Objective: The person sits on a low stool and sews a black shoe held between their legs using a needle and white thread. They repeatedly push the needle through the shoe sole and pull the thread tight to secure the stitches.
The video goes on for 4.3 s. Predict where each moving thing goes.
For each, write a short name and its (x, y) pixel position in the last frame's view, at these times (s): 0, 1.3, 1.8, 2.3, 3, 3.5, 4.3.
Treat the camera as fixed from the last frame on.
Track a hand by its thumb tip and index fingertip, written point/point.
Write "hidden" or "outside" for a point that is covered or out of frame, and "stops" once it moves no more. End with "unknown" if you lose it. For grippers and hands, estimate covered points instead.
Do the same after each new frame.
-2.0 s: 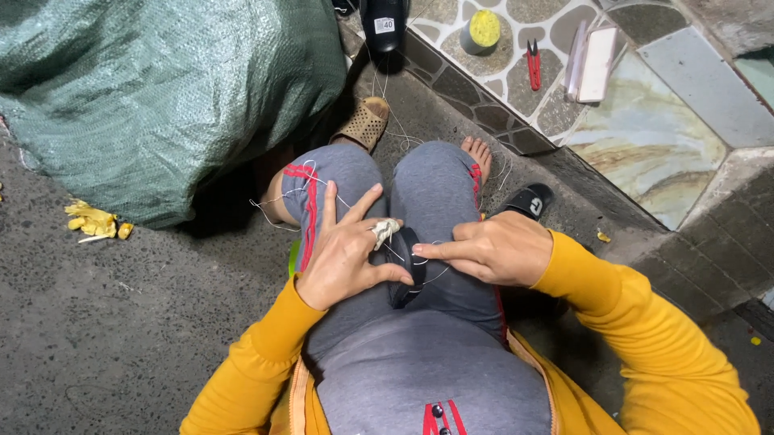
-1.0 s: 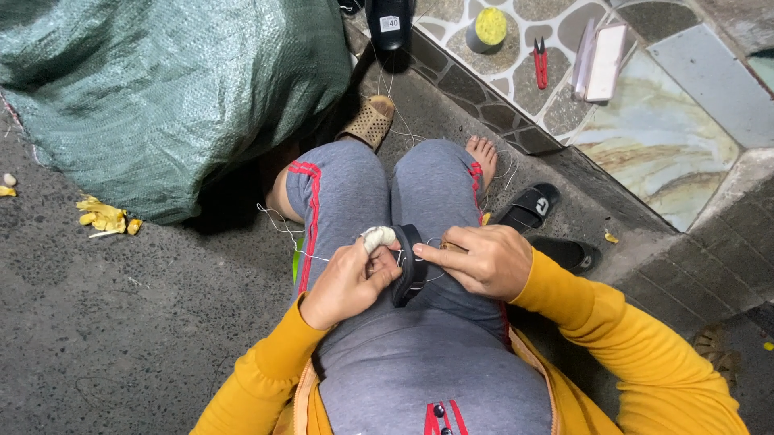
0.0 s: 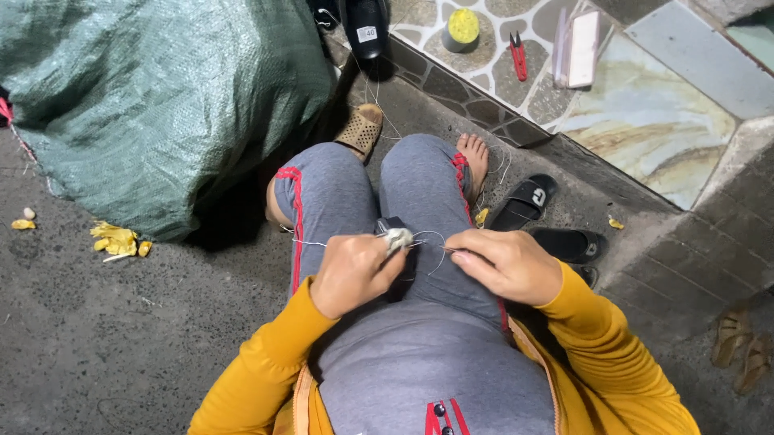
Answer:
black shoe with brown-trimmed strap: (399, 254) (398, 261) (398, 261) (387, 255) (376, 237) (367, 248) (377, 248)
wooden-handled sewing awl: (445, 248) (450, 247) (441, 218) (421, 257) (397, 267) hidden hidden
white thread: (426, 243) (408, 250) (351, 206) (296, 286) (307, 267) (354, 277) (271, 287)
left hand: (407, 251)/(379, 264) (373, 176)/(384, 207) (311, 92)/(310, 123) (411, 289)/(368, 286) (381, 277)/(353, 288) (359, 293)/(325, 233) (390, 290)/(363, 236)
right hand: (457, 256)/(442, 250) (435, 256)/(426, 249) (423, 233)/(413, 210) (400, 267)/(396, 242) (388, 286)/(381, 236) (404, 283)/(363, 263) (423, 282)/(391, 265)

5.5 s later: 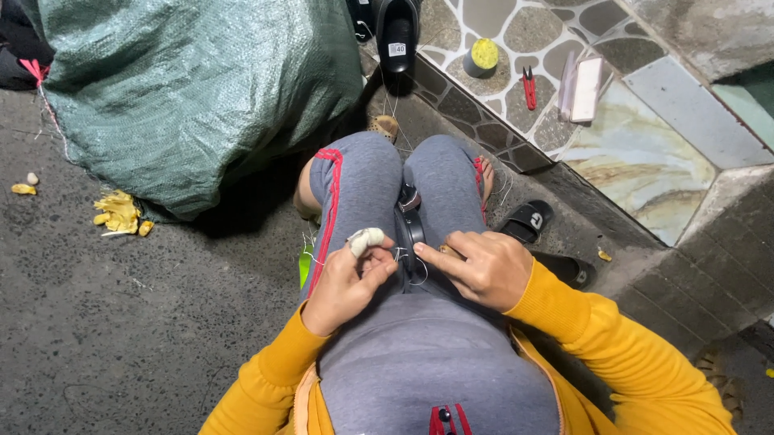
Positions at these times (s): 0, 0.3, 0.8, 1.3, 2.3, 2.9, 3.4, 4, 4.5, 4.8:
black shoe with brown-trimmed strap: (411, 234) (415, 232) (415, 232) (415, 232) (415, 232) (407, 228) (405, 234) (398, 219) (411, 243) (411, 242)
wooden-handled sewing awl: (446, 250) (495, 246) (465, 256) (435, 262) (446, 278) hidden hidden hidden hidden (434, 271)
white thread: (399, 254) (445, 247) (443, 255) (404, 253) (416, 268) (358, 219) (327, 211) (321, 209) (320, 285) (395, 269)
left hand: (393, 267)/(391, 246) (402, 252)/(395, 243) (431, 268)/(406, 280) (395, 284)/(376, 298) (392, 183)/(393, 201) (301, 144)/(274, 153) (406, 278)/(403, 212) (417, 264)/(399, 205) (383, 318)/(389, 318) (386, 266)/(392, 260)
right hand: (442, 262)/(417, 250) (531, 264)/(492, 244) (486, 272)/(463, 249) (455, 273)/(441, 261) (434, 280)/(442, 281) (452, 255)/(422, 232) (444, 260)/(410, 242) (421, 248)/(410, 242) (432, 287)/(413, 273) (433, 279)/(415, 269)

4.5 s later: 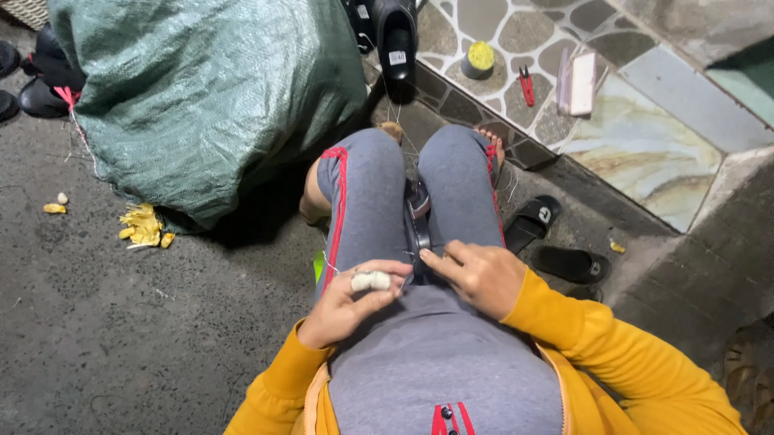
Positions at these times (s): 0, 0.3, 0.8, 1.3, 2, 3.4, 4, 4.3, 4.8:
wooden-handled sewing awl: hidden (442, 253) (487, 254) (458, 253) (509, 225) hidden hidden hidden (450, 263)
white thread: (334, 267) (404, 252) (448, 250) (440, 246) (424, 253) (327, 190) (331, 192) (332, 195) (342, 246)
left hand: (396, 296)/(401, 296) (396, 251)/(401, 244) (398, 252)/(389, 260) (431, 260)/(410, 274) (395, 261)/(380, 255) (417, 266)/(406, 210) (427, 265)/(410, 215) (418, 263)/(398, 234) (403, 273)/(407, 271)
right hand: (441, 268)/(423, 256) (442, 260)/(424, 252) (520, 272)/(485, 254) (473, 264)/(456, 247) (522, 206)/(507, 195) (449, 250)/(416, 237) (449, 252)/(425, 245) (429, 257)/(418, 251) (441, 274)/(423, 261)

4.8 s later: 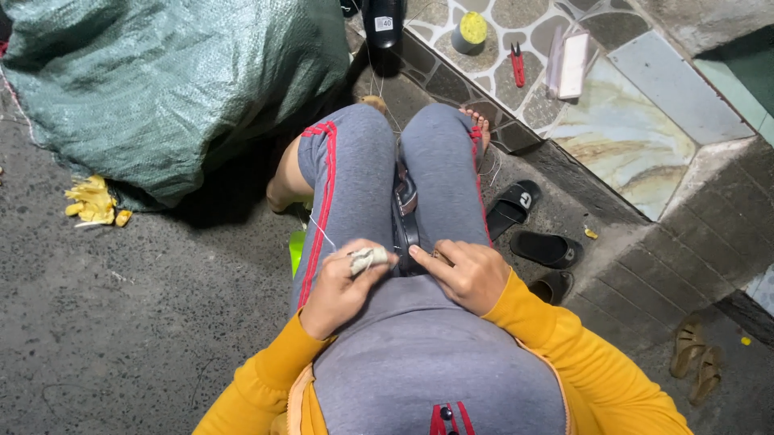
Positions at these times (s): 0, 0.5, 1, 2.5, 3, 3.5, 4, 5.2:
black shoe with brown-trimmed strap: (406, 220) (405, 215) (405, 215) (405, 215) (405, 215) (401, 213) (396, 205) (421, 213)
wooden-handled sewing awl: (439, 255) (446, 245) (447, 255) (445, 266) (415, 235) hidden hidden (474, 259)
white thread: (324, 236) (427, 247) (423, 250) (414, 256) (362, 202) (308, 177) (311, 183) (437, 257)
left hand: (390, 265)/(395, 264) (401, 250)/(381, 256) (415, 255)/(387, 265) (381, 192)/(384, 206) (321, 98)/(323, 117) (404, 266)/(391, 200) (414, 258)/(395, 209) (389, 259)/(376, 270)
right hand: (429, 266)/(411, 252) (480, 260)/(445, 242) (462, 260)/(445, 248) (425, 274)/(425, 268) (411, 241)/(407, 235) (442, 249)/(410, 236) (417, 248)/(403, 242) (508, 272)/(474, 257)

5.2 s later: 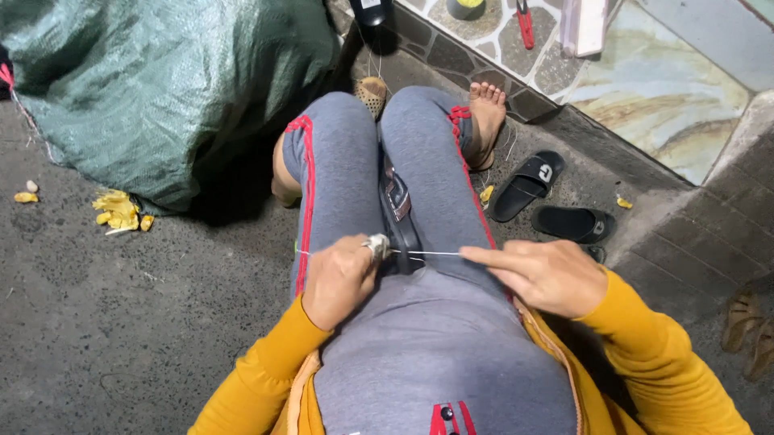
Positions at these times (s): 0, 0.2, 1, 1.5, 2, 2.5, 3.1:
black shoe with brown-trimmed strap: (400, 217) (400, 217) (400, 217) (397, 189) (391, 191) (386, 197) (385, 202)
wooden-handled sewing awl: (463, 254) (454, 254) (417, 253) hidden hidden hidden (434, 241)
white thread: (426, 253) (389, 251) (392, 257) (379, 264) (339, 242) (308, 213) (306, 210)
left hand: (377, 256)/(365, 269) (341, 232)/(331, 248) (372, 285)/(358, 296) (320, 256)/(312, 270) (277, 220)/(270, 205) (397, 271)/(378, 213) (406, 268)/(383, 214)
right hand: (500, 266)/(463, 251) (449, 282)/(423, 266) (433, 262)/(430, 256) (434, 245)/(407, 234) (427, 256)/(391, 244) stops

